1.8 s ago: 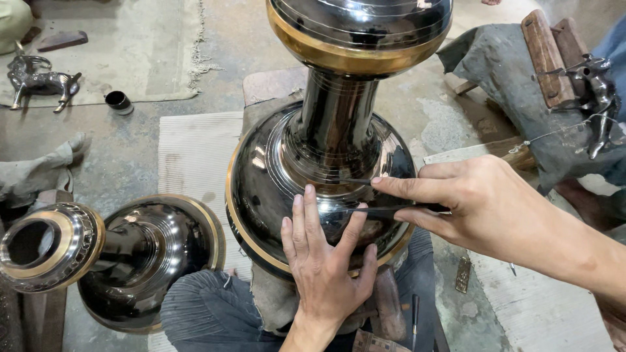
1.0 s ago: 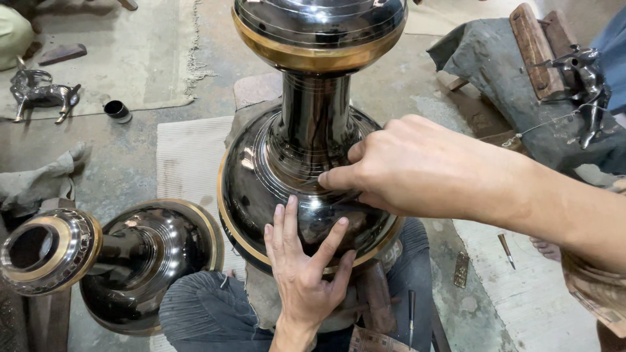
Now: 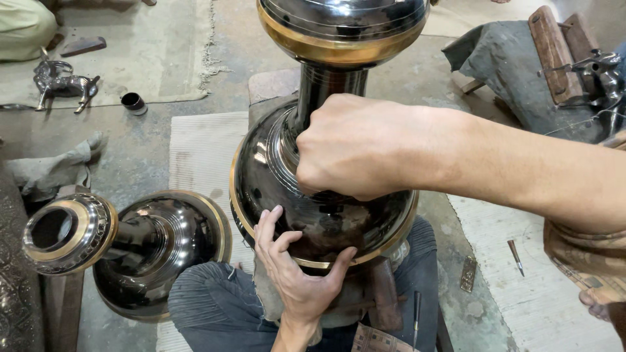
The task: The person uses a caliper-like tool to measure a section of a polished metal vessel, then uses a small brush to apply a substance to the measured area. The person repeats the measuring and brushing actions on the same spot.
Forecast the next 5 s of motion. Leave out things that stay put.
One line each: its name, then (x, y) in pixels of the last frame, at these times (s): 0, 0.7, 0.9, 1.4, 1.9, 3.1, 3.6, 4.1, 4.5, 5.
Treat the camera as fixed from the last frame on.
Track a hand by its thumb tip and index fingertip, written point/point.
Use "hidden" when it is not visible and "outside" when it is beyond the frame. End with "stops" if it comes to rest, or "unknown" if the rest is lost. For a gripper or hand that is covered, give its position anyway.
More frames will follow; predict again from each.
large black vase with gold bands: (325, 127) (328, 131) (328, 130) (329, 130) (329, 128) (330, 141) (328, 132) stops
dark metal divider caliper: hidden hidden hidden hidden hidden (404, 199) (400, 190) (393, 191) stops
left hand: (352, 246)/(298, 229) (353, 247)/(296, 230) (353, 248)/(296, 230) (353, 248)/(296, 230) (341, 244)/(291, 230) (378, 78)/(348, 44) (331, 208)/(322, 203) (366, 240)/(351, 201) stops
right hand: (336, 176)/(331, 173) (319, 173)/(320, 173) (321, 171)/(319, 170) (326, 165)/(321, 164) (331, 170)/(329, 166) (432, 217)/(382, 180) (394, 205)/(365, 168) (384, 207)/(354, 168) (385, 209)/(358, 173) (384, 209)/(356, 174)

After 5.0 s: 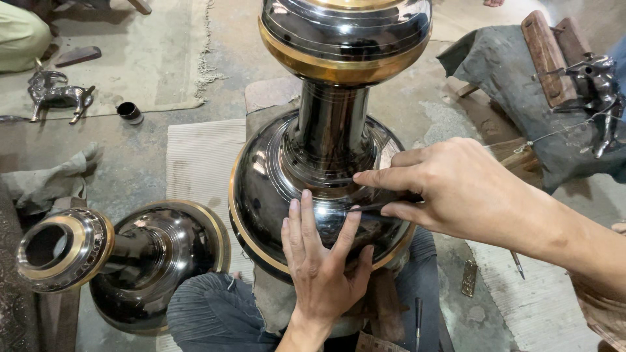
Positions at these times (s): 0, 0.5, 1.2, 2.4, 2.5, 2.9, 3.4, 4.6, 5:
dark metal divider caliper: (395, 198) (396, 198) (371, 199) hidden hidden hidden hidden (400, 195) (403, 203)
left hand: (370, 247)/(355, 209) (369, 247)/(355, 208) (355, 255)/(352, 230) (333, 243)/(290, 231) (333, 243)/(287, 231) (333, 242)/(285, 228) (333, 243)/(285, 228) (381, 102)/(357, 70) (329, 143)/(281, 109)
right hand: (386, 215)/(357, 180) (385, 216)/(357, 180) (380, 207)/(334, 180) (333, 181)/(328, 182) (323, 180)/(320, 178) (316, 175)/(322, 174) (329, 177)/(325, 176) (426, 217)/(368, 195) (405, 217)/(381, 185)

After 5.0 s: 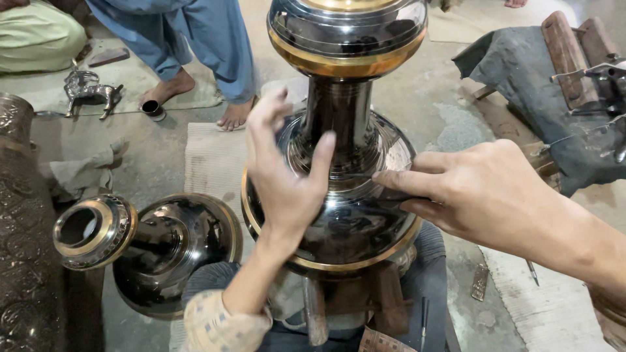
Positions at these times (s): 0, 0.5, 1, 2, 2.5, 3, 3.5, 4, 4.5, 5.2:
dark metal divider caliper: (401, 196) (406, 197) (402, 196) (386, 192) hidden hidden hidden hidden hidden (444, 205)
left hand: (330, 137)/(286, 105) (379, 245)/(370, 204) (380, 242)/(367, 202) (346, 242)/(341, 235) (333, 237)/(318, 235) (329, 236)/(306, 232) (329, 235)/(304, 229) (329, 236)/(304, 228) (329, 237)/(306, 227) (357, 135)/(301, 85)
right hand: (403, 209)/(379, 178) (398, 212)/(373, 178) (395, 210)/(370, 178) (396, 202)/(364, 174) (372, 185)/(341, 176) (331, 187)/(338, 181) (323, 183)/(333, 178) (323, 178)/(330, 172) (332, 181)/(339, 176) (440, 224)/(431, 184)

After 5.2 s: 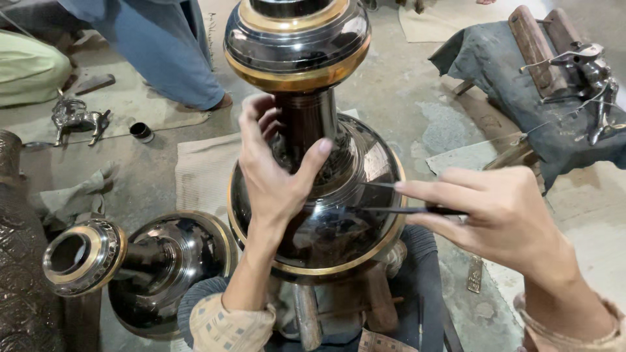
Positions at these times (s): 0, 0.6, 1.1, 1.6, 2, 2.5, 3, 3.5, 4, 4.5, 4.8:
dark metal divider caliper: (416, 203) (482, 254) (452, 260) (413, 261) (396, 250) (404, 238) (277, 188) (287, 173) (322, 156) (326, 154) (326, 152)
left hand: (323, 143)/(267, 101) (319, 115)/(309, 76) (338, 102)/(316, 73) (318, 134)/(324, 88) (319, 213)/(328, 188) (348, 236)/(352, 221) (290, 215)/(293, 204) (298, 211)/(300, 200) (317, 195)/(319, 173) stops
right hand: (414, 223)/(401, 184) (463, 268)/(469, 228) (435, 277)/(447, 246) (409, 284)/(412, 268) (410, 283)/(401, 247) (442, 284)/(394, 215) (314, 145)/(302, 53) (272, 134)/(293, 94) (357, 177)/(349, 162) (357, 186)/(348, 170) (356, 186)/(349, 170)

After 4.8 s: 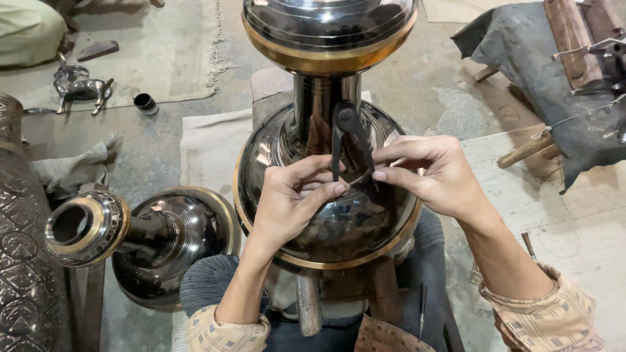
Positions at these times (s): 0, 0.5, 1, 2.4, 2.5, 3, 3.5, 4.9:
dark metal divider caliper: (350, 137) (352, 138) (353, 139) (361, 145) (360, 144) (299, 140) (299, 149) (352, 140)
left hand: (339, 184)/(342, 163) (340, 185)/(343, 162) (340, 185)/(343, 160) (344, 186)/(348, 159) (345, 186)/(349, 159) (319, 185)/(319, 171) (311, 193)/(313, 181) (341, 188)/(344, 163)
right hand: (379, 176)/(373, 158) (381, 177)/(375, 161) (381, 178)/(375, 163) (380, 175)/(375, 160) (378, 172)/(376, 157) (362, 132)/(366, 44) (292, 115)/(325, 60) (383, 180)/(379, 165)

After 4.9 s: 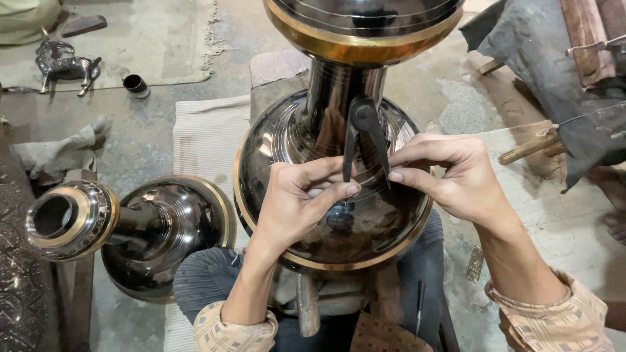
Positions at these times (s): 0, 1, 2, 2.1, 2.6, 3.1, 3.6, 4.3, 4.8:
dark metal divider caliper: (364, 134) (379, 139) (376, 142) (376, 142) (382, 144) (376, 142) (333, 145) (358, 137) (361, 135)
left hand: (352, 185)/(355, 159) (357, 186)/(362, 157) (356, 187)/(361, 158) (355, 187)/(360, 159) (357, 188)/(361, 161) (355, 185)/(360, 159) (340, 189)/(342, 176) (347, 186)/(350, 166) (349, 185)/(355, 162)
right hand: (395, 178)/(392, 162) (394, 178)/(392, 166) (409, 167)/(406, 152) (404, 167)/(401, 151) (394, 176)/(391, 158) (392, 174)/(389, 157) (330, 123)/(341, 29) (390, 122)/(390, 82) (398, 168)/(390, 153)

